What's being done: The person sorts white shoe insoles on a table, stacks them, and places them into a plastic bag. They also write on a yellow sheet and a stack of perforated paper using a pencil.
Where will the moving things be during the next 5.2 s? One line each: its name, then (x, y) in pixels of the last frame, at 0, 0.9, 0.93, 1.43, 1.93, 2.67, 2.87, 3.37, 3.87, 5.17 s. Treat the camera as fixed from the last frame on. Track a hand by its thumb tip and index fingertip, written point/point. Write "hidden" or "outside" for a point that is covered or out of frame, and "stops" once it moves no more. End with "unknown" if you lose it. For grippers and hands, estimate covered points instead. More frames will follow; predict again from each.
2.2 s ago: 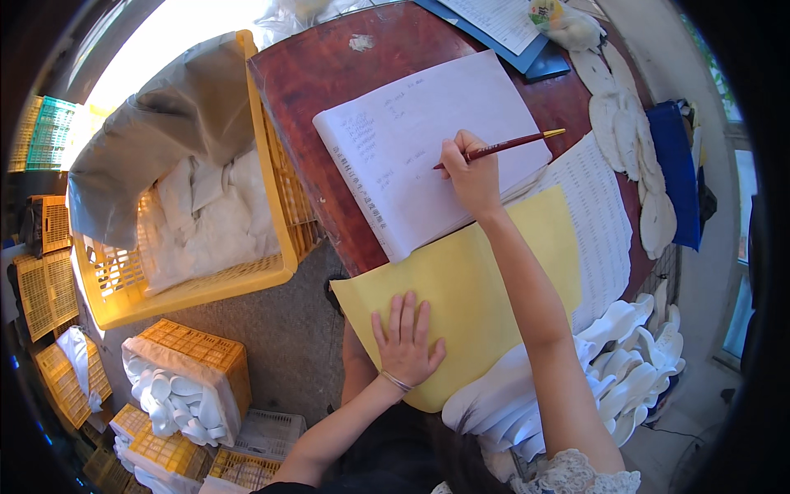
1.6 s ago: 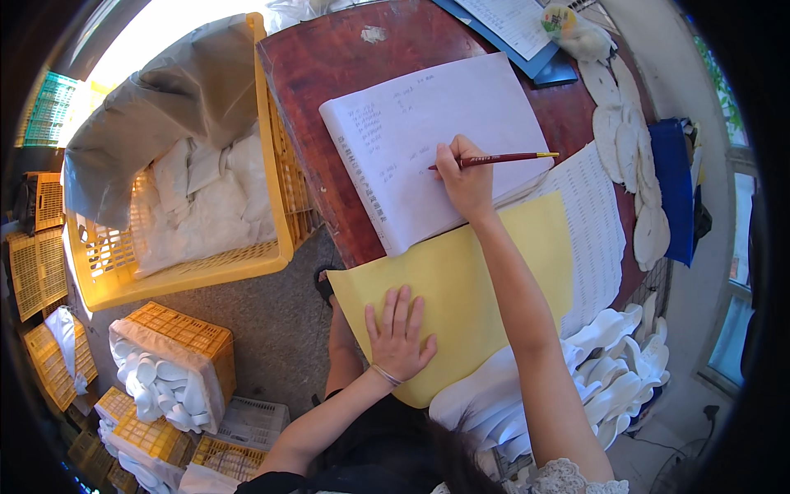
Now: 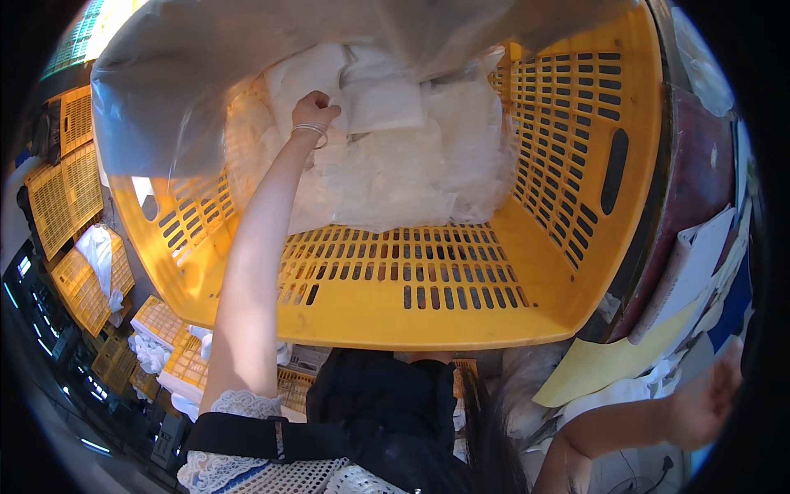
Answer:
dark red pen with gold end: hidden (632, 354) (630, 354) (563, 292) (448, 395) (496, 462) (500, 467) (505, 492) (498, 483) (559, 434)
translucent plastic bag: (315, 93) (339, 109) (339, 109) (370, 303) (415, 425) (490, 430) (513, 446) (516, 465) (501, 458) (541, 403)
left hand: (336, 110)/(327, 109) (369, 187)/(357, 163) (364, 190)/(351, 164) (339, 352)/(347, 344) (430, 469)/(419, 460) (492, 454)/(494, 410) (515, 471)/(531, 464) (524, 491)/(528, 481) (496, 468)/(498, 463) (557, 418)/(570, 416)

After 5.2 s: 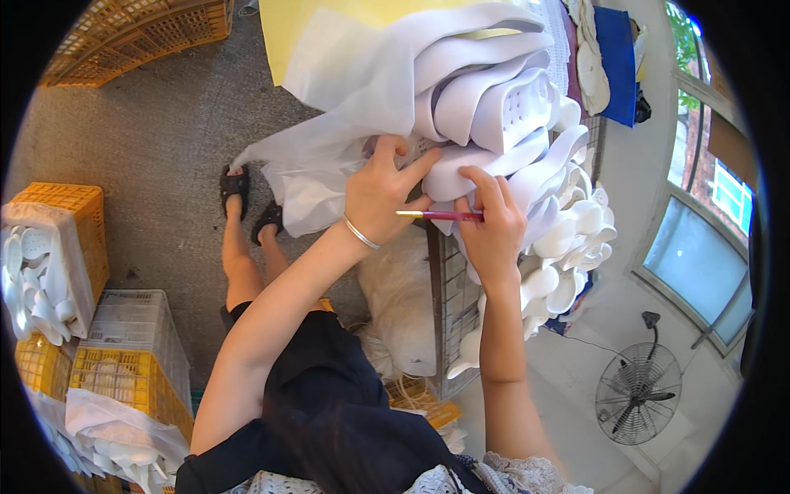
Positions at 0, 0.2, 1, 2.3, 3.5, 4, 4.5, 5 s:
dark red pen with gold end: (447, 216) (479, 275) (484, 231) (627, 250) (574, 25) (545, 19) stops
translucent plastic bag: (336, 130) (372, 134) (427, 139) (344, 147) outside outside stops
left hand: (420, 196)/(438, 151) (457, 204)/(481, 162) (513, 220)/(536, 178) (349, 202)/(338, 139) (373, 35)/(365, 26) (368, 29)/(360, 28) stops
right hand: (464, 199)/(465, 166) (494, 212)/(501, 199) (546, 219)/(548, 218) (607, 219)/(594, 226) (563, 2)/(547, 5) (519, 2)/(523, 16) (521, 3)/(526, 15) (527, 3)/(531, 17)

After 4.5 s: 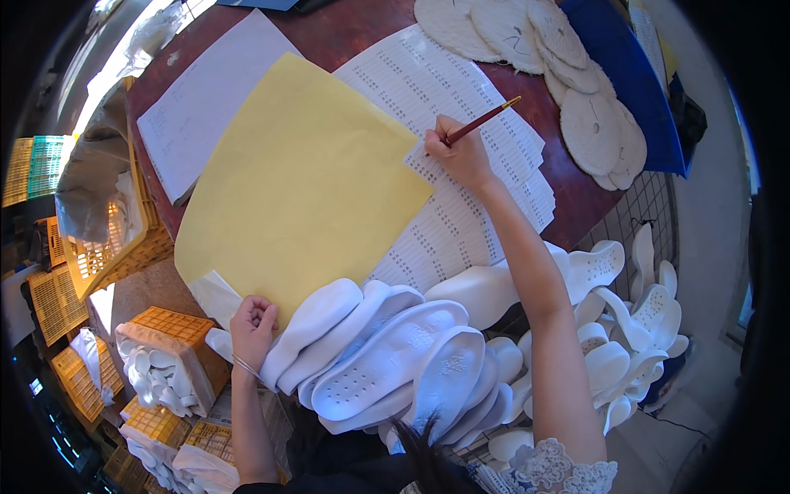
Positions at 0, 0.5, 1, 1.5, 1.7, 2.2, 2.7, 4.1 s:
dark red pen with gold end: (473, 126) (480, 130) (477, 130) (480, 129) (479, 127) (481, 133) (482, 132) (502, 137)
right hand: (426, 134)/(443, 145) (433, 128)/(449, 144) (430, 139)/(447, 150) (430, 136)/(448, 149) (430, 134)/(450, 147) (431, 141)/(448, 153) (434, 138)/(452, 150) (449, 140)/(465, 155)

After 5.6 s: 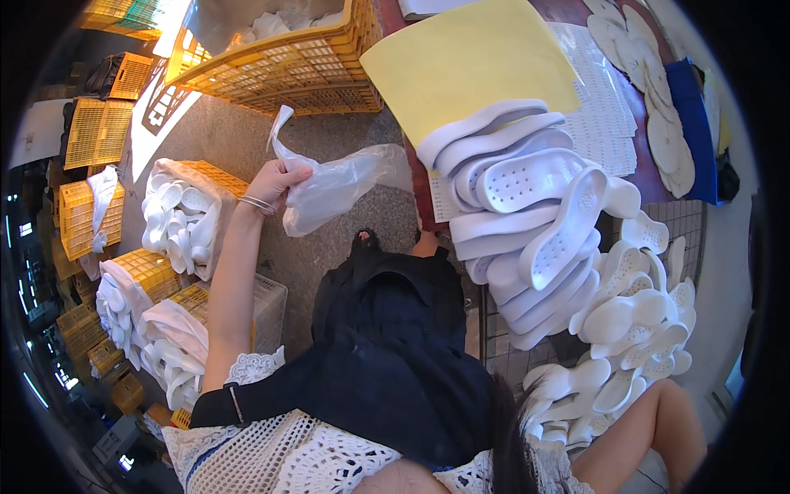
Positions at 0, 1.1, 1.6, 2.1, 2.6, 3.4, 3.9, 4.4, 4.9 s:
translucent plastic bag: (333, 185) (298, 272) (210, 265) outside (535, 76) (537, 30) (543, 23) stops
stack of white insoles: (500, 154) (500, 154) (500, 154) (500, 154) (500, 154) (500, 154) (510, 153) (486, 114) (519, 142)
left hand: (307, 169)/(311, 171) (274, 277)/(295, 267) (207, 293)/(202, 277) outside (405, 40)/(406, 34) outside (477, 144)/(490, 110) (477, 116)/(471, 91) (470, 159)/(488, 116)
right hand: (688, 282)/(685, 287) (316, 256)/(326, 264) (242, 224)/(200, 209) unknown

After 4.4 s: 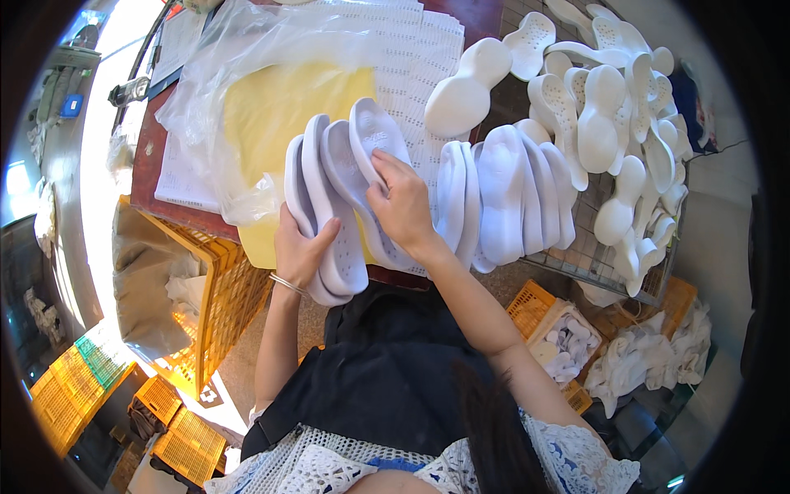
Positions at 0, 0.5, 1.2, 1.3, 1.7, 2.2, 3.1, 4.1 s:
translucent plastic bag: (265, 105) (265, 105) (224, 73) (205, 76) (193, 123) (214, 136) (225, 120) (188, 117)
stack of white insoles: (346, 198) (386, 173) (308, 148) (276, 139) (235, 123) (224, 106) stops
stack of white insoles: (491, 200) (491, 200) (491, 200) (491, 200) (491, 200) (491, 200) (482, 202) (259, 91)
left hand: (346, 216)/(317, 196) (383, 235)/(348, 192) (183, 128)/(180, 124) (188, 138)/(184, 130) (224, 263)/(216, 254) (287, 257)/(262, 245) (450, 245)/(438, 213) (130, 94)/(135, 100)
right hand: (382, 182)/(381, 159) (347, 164)/(397, 118) (230, 141)/(239, 123) (201, 143)/(208, 132) (189, 141)/(194, 130) (406, 127)/(401, 117) (452, 195)/(500, 167) (180, 104)/(186, 68)

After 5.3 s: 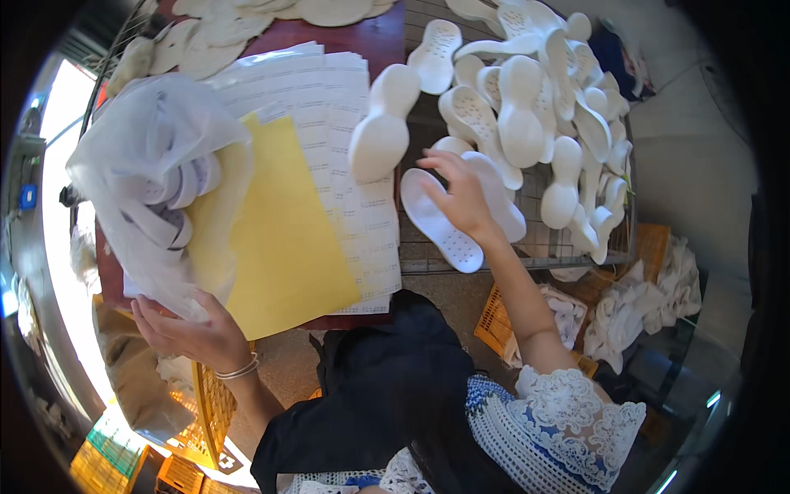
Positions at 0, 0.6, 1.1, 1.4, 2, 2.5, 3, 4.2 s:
translucent plastic bag: (160, 179) (160, 168) (160, 168) (160, 170) (151, 201) (163, 198) stops
yellow sheet: (274, 228) (274, 228) (274, 228) (274, 228) (274, 228) (274, 228) (271, 243) (270, 257)
white insole: (441, 222) (432, 224) (401, 204) (267, 220) (131, 265) hidden hidden hidden
white insole: (496, 198) (491, 219) (431, 193) (272, 206) (146, 254) hidden hidden hidden
left hand: (198, 291)/(162, 287) (424, 245)/(420, 238) (419, 242)/(389, 197) (141, 239)/(109, 246) (109, 307)/(106, 303) (178, 285)/(161, 276) (314, 301)/(285, 323) (275, 319)/(274, 317)
right hand: (412, 192)/(418, 176) (487, 218)/(490, 215) (441, 224)/(422, 203) (314, 221)/(299, 180) (107, 217)/(97, 194) (272, 124)/(275, 124) (275, 145)/(273, 141) (277, 113)/(278, 111)

